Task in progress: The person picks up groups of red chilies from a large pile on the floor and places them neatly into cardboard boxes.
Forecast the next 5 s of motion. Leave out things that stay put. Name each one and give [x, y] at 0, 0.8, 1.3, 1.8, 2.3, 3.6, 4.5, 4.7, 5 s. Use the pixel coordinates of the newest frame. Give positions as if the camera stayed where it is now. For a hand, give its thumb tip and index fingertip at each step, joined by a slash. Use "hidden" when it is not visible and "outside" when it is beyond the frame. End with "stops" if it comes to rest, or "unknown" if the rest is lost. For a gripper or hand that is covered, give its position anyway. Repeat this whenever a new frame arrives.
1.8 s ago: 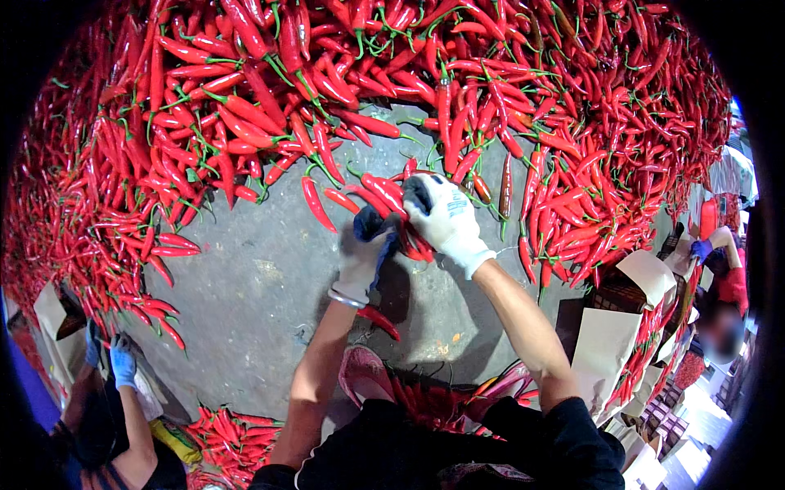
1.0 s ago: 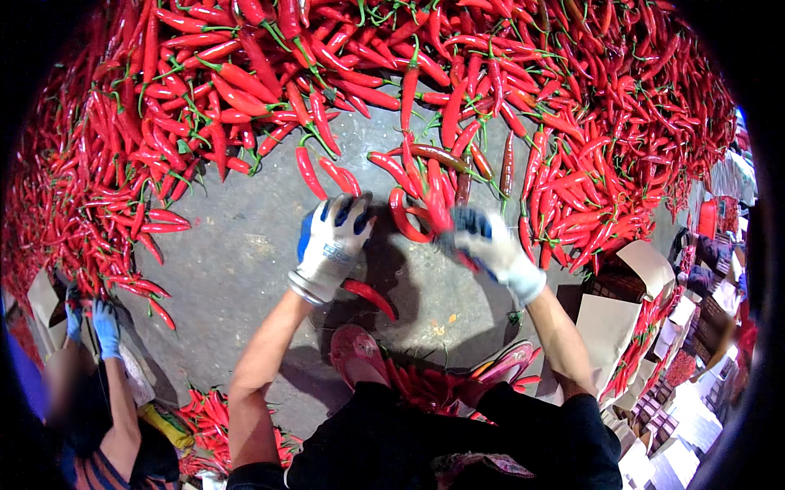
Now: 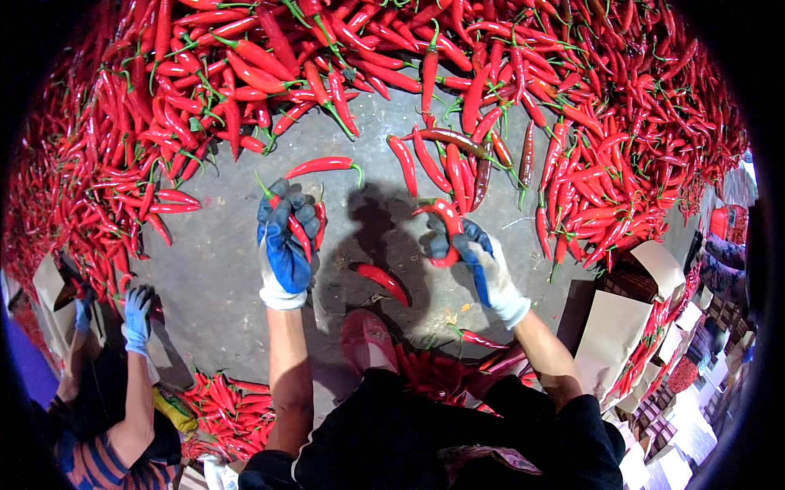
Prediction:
bunch of red chilies: hidden hidden hidden hidden hidden [400, 187] [376, 169] [368, 163] [353, 117]
handful of red chilies: hidden hidden hidden hidden hidden [464, 137] [435, 66] [456, 124] [420, 81]
curled red chili: [450, 227] [441, 352] [441, 352] [441, 352] [441, 352] hidden hidden hidden hidden
red chili with green stem: [320, 165] [369, 246] [372, 187] [430, 315] hidden hidden hidden hidden hidden
dark brownish-red chili: [451, 138] [451, 138] [451, 138] [451, 138] [449, 152] [422, 202] hidden hidden hidden
left hand: [282, 208]/[286, 182] [376, 256]/[372, 225] [378, 201]/[377, 170] [424, 320]/[435, 295] [433, 229]/[439, 202] [410, 172]/[420, 168] [392, 154]/[392, 146] [384, 154]/[382, 131] [369, 113]/[366, 93]
right hand: [453, 252]/[444, 240] [448, 230]/[452, 209] [462, 195]/[475, 182] [491, 233]/[473, 221] [481, 206]/[472, 205] [469, 148]/[475, 123] [418, 80]/[442, 74] [450, 93]/[448, 91] [405, 100]/[422, 79]

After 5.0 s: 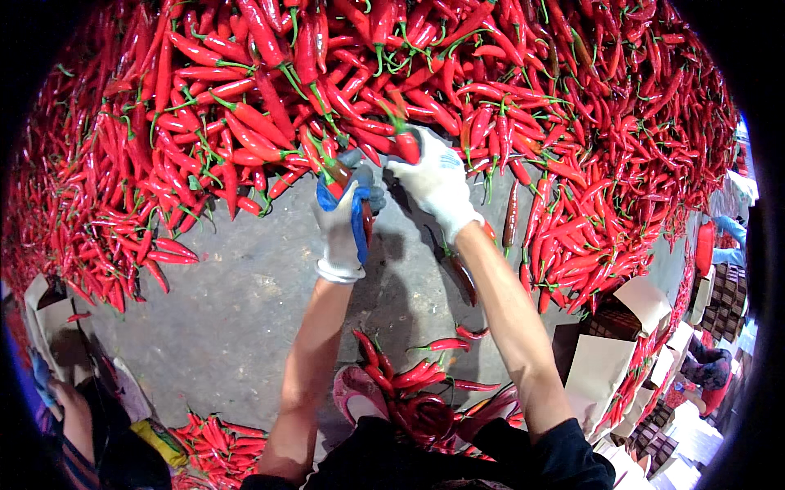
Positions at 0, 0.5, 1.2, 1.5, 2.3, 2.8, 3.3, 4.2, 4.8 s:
bunch of red chilies: [343, 186] [398, 221] [281, 220] [293, 219] [324, 285] [348, 268] [348, 279] [309, 251] [354, 297]
handful of red chilies: [407, 145] [445, 176] [300, 122] [322, 153] [356, 215] [442, 248] [429, 243] [425, 200] [400, 212]
left hand: [358, 183]/[355, 161] [395, 234]/[391, 209] [252, 192]/[269, 205] [294, 203]/[305, 193] [337, 301]/[339, 281] [336, 280]/[341, 249] [335, 299]/[343, 278] [290, 237]/[300, 215] [361, 304]/[371, 295]
right hand: [393, 165]/[409, 142] [425, 192]/[442, 172] [278, 146]/[297, 127] [300, 175]/[319, 156] [360, 244]/[377, 212] [445, 252]/[437, 242] [441, 257]/[433, 223] [428, 232]/[427, 185] [387, 235]/[409, 221]

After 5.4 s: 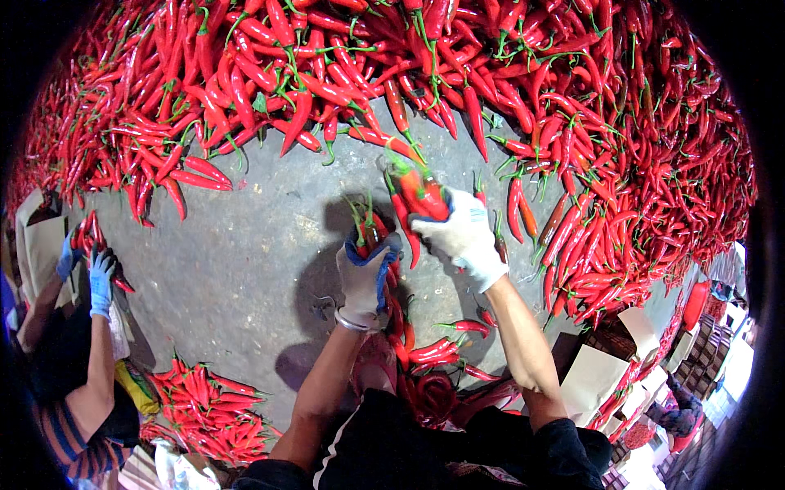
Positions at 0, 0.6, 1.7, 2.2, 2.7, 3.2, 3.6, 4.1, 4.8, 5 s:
bunch of red chilies: [374, 239] [366, 187] [329, 204] [370, 201] [401, 275] [384, 231] [392, 232] [408, 235] [461, 225] [553, 262]
handful of red chilies: [417, 202] [388, 143] [377, 183] [396, 170] [430, 276] [411, 227] [441, 243] [441, 249] [483, 233] [570, 275]
left hand: [387, 242]/[382, 233] [368, 177]/[365, 168] [344, 213]/[334, 185] [378, 205]/[374, 185] [402, 300]/[387, 256] [384, 250]/[374, 208] [402, 267]/[400, 219] [409, 247]/[408, 210] [458, 253]/[460, 253] [537, 267]/[531, 267]
right hand: [409, 225]/[424, 201] [375, 167]/[390, 143] [352, 207]/[358, 178] [382, 182]/[380, 159] [417, 288]/[407, 277] [397, 235]/[379, 237] [408, 260]/[416, 231] [419, 259]/[424, 218] [477, 264]/[483, 237] [564, 313]/[544, 275]

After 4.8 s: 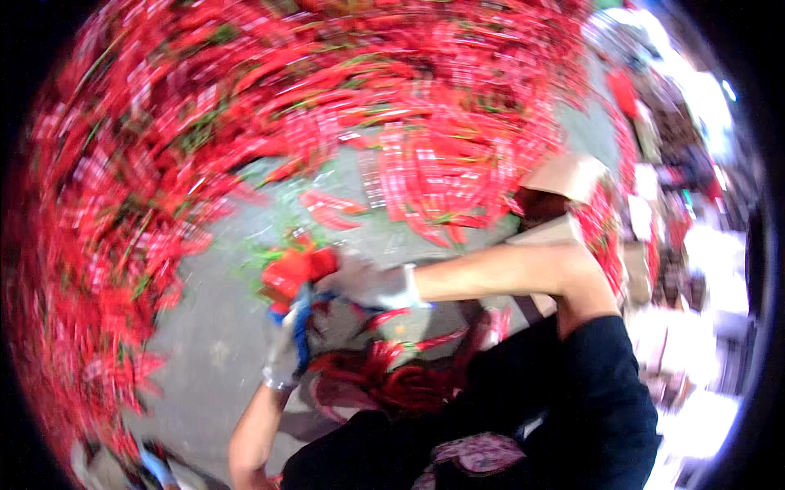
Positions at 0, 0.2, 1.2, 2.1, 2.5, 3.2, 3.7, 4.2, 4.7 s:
bunch of red chilies: [294, 272] [373, 237] [613, 262] [613, 262] [613, 262] [613, 262] [613, 262] [613, 262] hidden
handful of red chilies: [307, 267] [397, 233] [623, 256] [623, 256] [623, 256] [623, 256] [623, 256] [623, 256] hidden
long red chili: hidden [613, 195] [613, 195] [613, 195] [613, 195] [601, 190] [595, 192] [633, 199] [587, 312]
left hand: [307, 293]/[319, 286] [356, 258]/[366, 254] [601, 288]/[592, 292] [585, 279]/[589, 275] [595, 280]/[604, 272] [594, 291]/[604, 280] [582, 276]/[591, 264] [576, 281]/[586, 268] [504, 274]/[507, 258]
right hand: [326, 288]/[328, 258] [408, 274]/[399, 241] [621, 280]/[627, 268] [597, 300]/[608, 280] [605, 261]/[614, 247] [607, 206]/[610, 198] [594, 197]/[602, 191] [628, 204]/[635, 196] [594, 308]/[587, 301]

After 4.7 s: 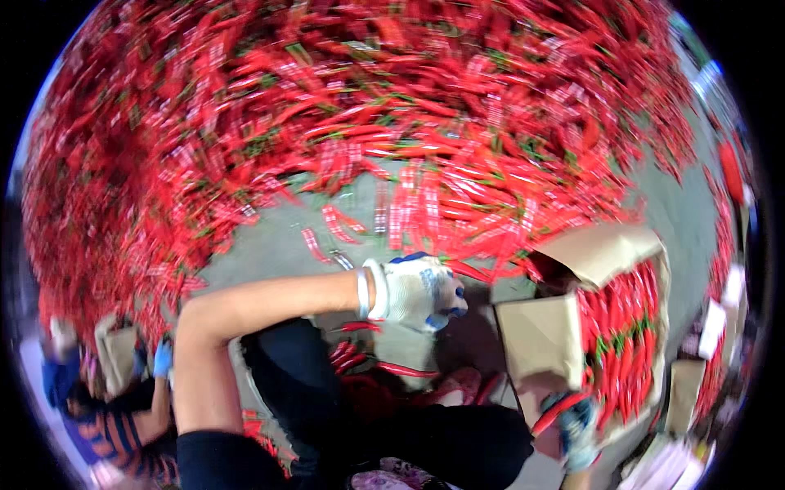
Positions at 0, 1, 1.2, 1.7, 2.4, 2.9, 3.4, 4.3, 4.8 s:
bunch of red chilies: hidden hidden hidden hidden [227, 289] [271, 296] [290, 315] [256, 267] [215, 268]
curved red chili: hidden hidden hidden hidden [214, 330] [199, 313] stops
thin red chili: hidden hidden hidden [297, 252] [316, 337] stops
left hand: [437, 322]/[454, 309] [219, 256]/[202, 250] [238, 253]/[223, 245] [235, 271]/[225, 255] [232, 295]/[223, 283] [276, 297]/[270, 280] [292, 317]/[281, 296] [261, 263]/[260, 256] [219, 257]/[220, 253]
right hand: [563, 411]/[565, 399] [236, 227]/[246, 201] [234, 233]/[243, 221] [301, 252]/[308, 246] [302, 284]/[305, 285] [329, 247]/[327, 227] [304, 261]/[310, 243] [266, 234]/[278, 214] [359, 226]/[367, 219]

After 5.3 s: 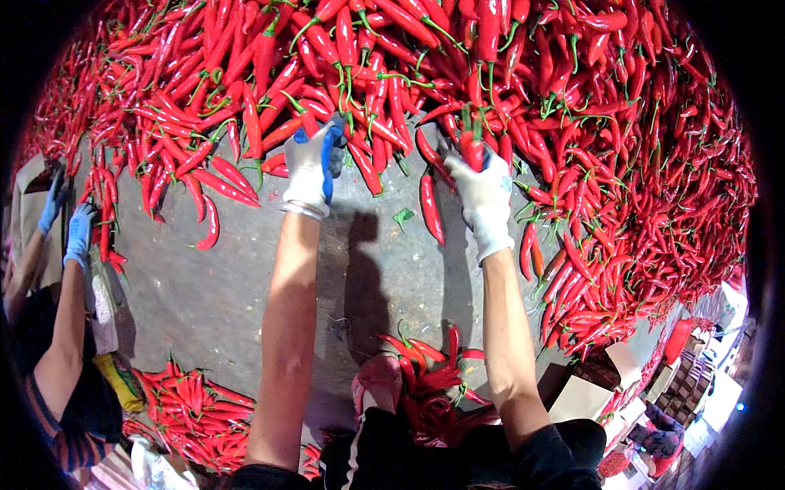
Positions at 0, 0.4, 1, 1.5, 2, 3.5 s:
bunch of red chilies: [310, 125] [322, 135] [361, 233] [337, 229] [385, 196] [391, 274]
handful of red chilies: [472, 149] [484, 227] [469, 240] [466, 211] [489, 235] [483, 252]
left hand: [344, 118]/[343, 129] [352, 128]/[351, 136] [370, 244]/[376, 240] [353, 231]/[355, 216] [362, 205]/[372, 178] [406, 277]/[409, 259]
right hand: [447, 163]/[466, 150] [467, 224]/[472, 228] [463, 252]/[455, 218] [456, 215]/[457, 202] [467, 235]/[472, 226] [485, 245]/[476, 236]

